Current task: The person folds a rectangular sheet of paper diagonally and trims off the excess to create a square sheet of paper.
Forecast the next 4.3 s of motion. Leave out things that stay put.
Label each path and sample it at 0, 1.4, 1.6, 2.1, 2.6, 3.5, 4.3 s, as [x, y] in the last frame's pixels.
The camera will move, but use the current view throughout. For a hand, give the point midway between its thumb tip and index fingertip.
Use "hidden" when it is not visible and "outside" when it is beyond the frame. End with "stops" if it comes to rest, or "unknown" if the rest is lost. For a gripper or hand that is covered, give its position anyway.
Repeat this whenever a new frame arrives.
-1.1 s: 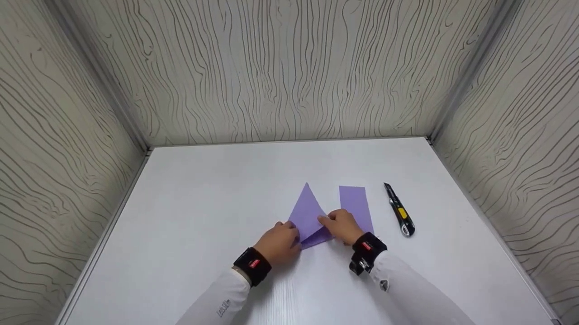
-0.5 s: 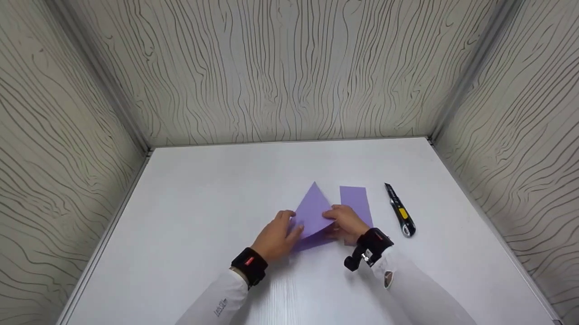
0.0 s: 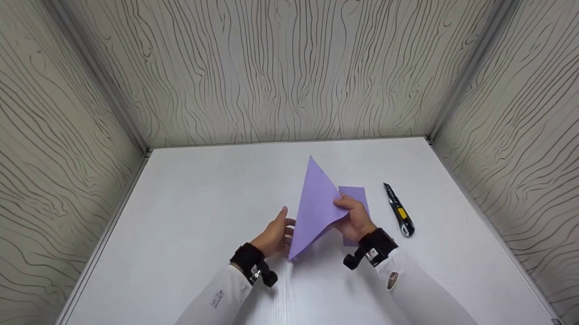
large purple paper sheet: [316, 207] [298, 218] [300, 223] stops
left hand: [303, 225] [274, 229] [274, 231] [277, 222] [299, 234] [294, 250] [284, 260]
right hand: [335, 204] [339, 243] [340, 249] [340, 247] [320, 240] [314, 230] [330, 211]

